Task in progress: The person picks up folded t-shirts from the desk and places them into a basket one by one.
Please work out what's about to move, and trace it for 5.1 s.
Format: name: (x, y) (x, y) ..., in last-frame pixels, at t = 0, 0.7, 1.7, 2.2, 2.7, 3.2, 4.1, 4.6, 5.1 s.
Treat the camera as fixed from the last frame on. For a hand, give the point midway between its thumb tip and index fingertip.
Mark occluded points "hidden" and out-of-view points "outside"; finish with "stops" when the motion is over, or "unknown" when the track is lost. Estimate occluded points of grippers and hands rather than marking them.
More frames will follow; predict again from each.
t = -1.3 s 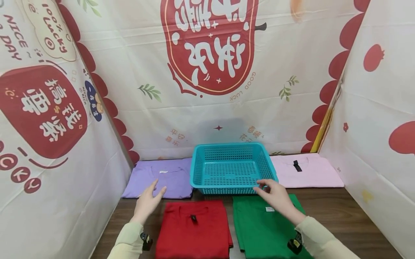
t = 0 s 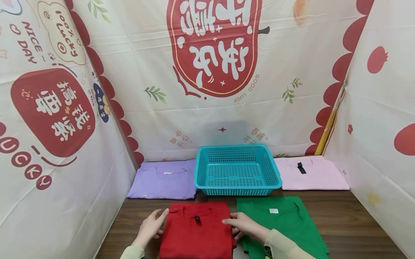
folded red t-shirt: (198, 230) (196, 231) (195, 231) (193, 230) (191, 228) (192, 220) (211, 200) (223, 186) (231, 175)
left hand: (170, 209) (177, 216) (174, 224) (172, 222) (168, 217) (169, 207) (186, 188) (198, 174) (207, 165)
right hand: (233, 220) (229, 222) (225, 223) (224, 221) (224, 217) (227, 209) (248, 188) (260, 174) (266, 165)

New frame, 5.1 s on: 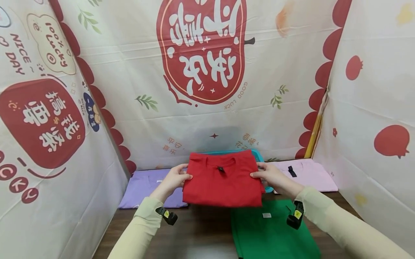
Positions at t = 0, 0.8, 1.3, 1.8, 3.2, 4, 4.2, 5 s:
folded red t-shirt: (222, 180) (226, 168) (227, 160) (227, 156) (227, 165) (228, 173) (228, 173) (228, 176)
left hand: (199, 171) (203, 160) (205, 153) (205, 149) (207, 161) (209, 168) (209, 168) (211, 171)
right hand: (257, 169) (258, 158) (258, 149) (258, 147) (256, 158) (255, 164) (255, 165) (255, 168)

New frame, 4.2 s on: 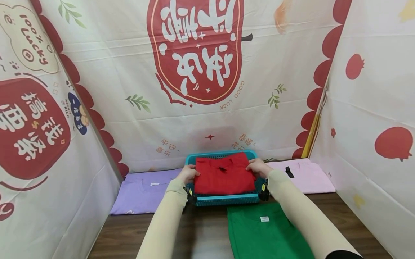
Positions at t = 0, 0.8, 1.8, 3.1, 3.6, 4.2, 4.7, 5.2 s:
left hand: (205, 170) (207, 173) (208, 176) (210, 178) (210, 180) (211, 179) (210, 175) (217, 169)
right hand: (253, 166) (252, 170) (252, 173) (252, 175) (251, 175) (253, 175) (254, 172) (264, 168)

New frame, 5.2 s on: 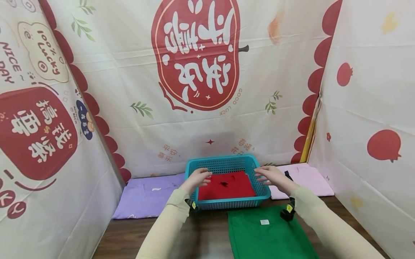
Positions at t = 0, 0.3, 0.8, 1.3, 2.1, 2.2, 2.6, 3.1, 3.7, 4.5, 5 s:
folded green t-shirt: (269, 236) (269, 236) (269, 236) (269, 236) (269, 237) (270, 236) (270, 237) (267, 238) (254, 240) (237, 240) (237, 241)
left hand: (217, 172) (224, 180) (234, 204) (238, 227) (241, 232) (243, 233) (246, 235) (243, 236) (229, 238) (213, 239) (213, 239)
right hand: (262, 171) (282, 179) (301, 203) (306, 222) (306, 229) (306, 228) (305, 228) (302, 229) (289, 231) (273, 232) (276, 229)

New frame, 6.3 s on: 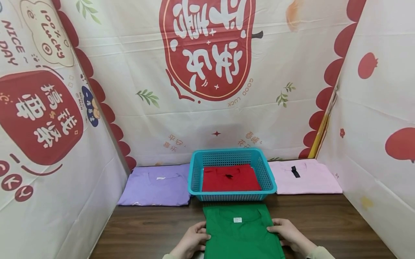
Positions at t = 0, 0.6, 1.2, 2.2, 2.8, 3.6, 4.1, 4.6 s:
folded green t-shirt: (241, 235) (240, 234) (240, 233) (239, 232) (240, 225) (239, 217) (239, 209) (238, 197)
left hand: (218, 231) (217, 230) (215, 228) (212, 224) (212, 219) (210, 206) (211, 197) (209, 187)
right hand: (272, 227) (272, 225) (272, 224) (274, 221) (275, 216) (273, 202) (273, 193) (272, 182)

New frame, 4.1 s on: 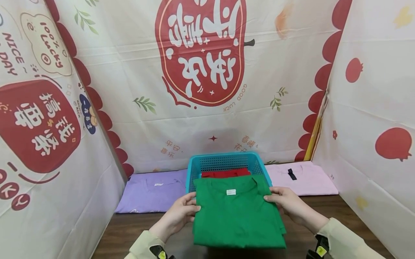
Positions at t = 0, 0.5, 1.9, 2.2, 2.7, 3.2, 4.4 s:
folded green t-shirt: (236, 212) (235, 200) (234, 176) (232, 174) (230, 167) (228, 163) (226, 174)
left hand: (209, 200) (206, 190) (207, 168) (207, 166) (207, 159) (206, 157) (207, 167)
right hand: (269, 195) (268, 184) (265, 164) (263, 161) (261, 153) (258, 148) (254, 161)

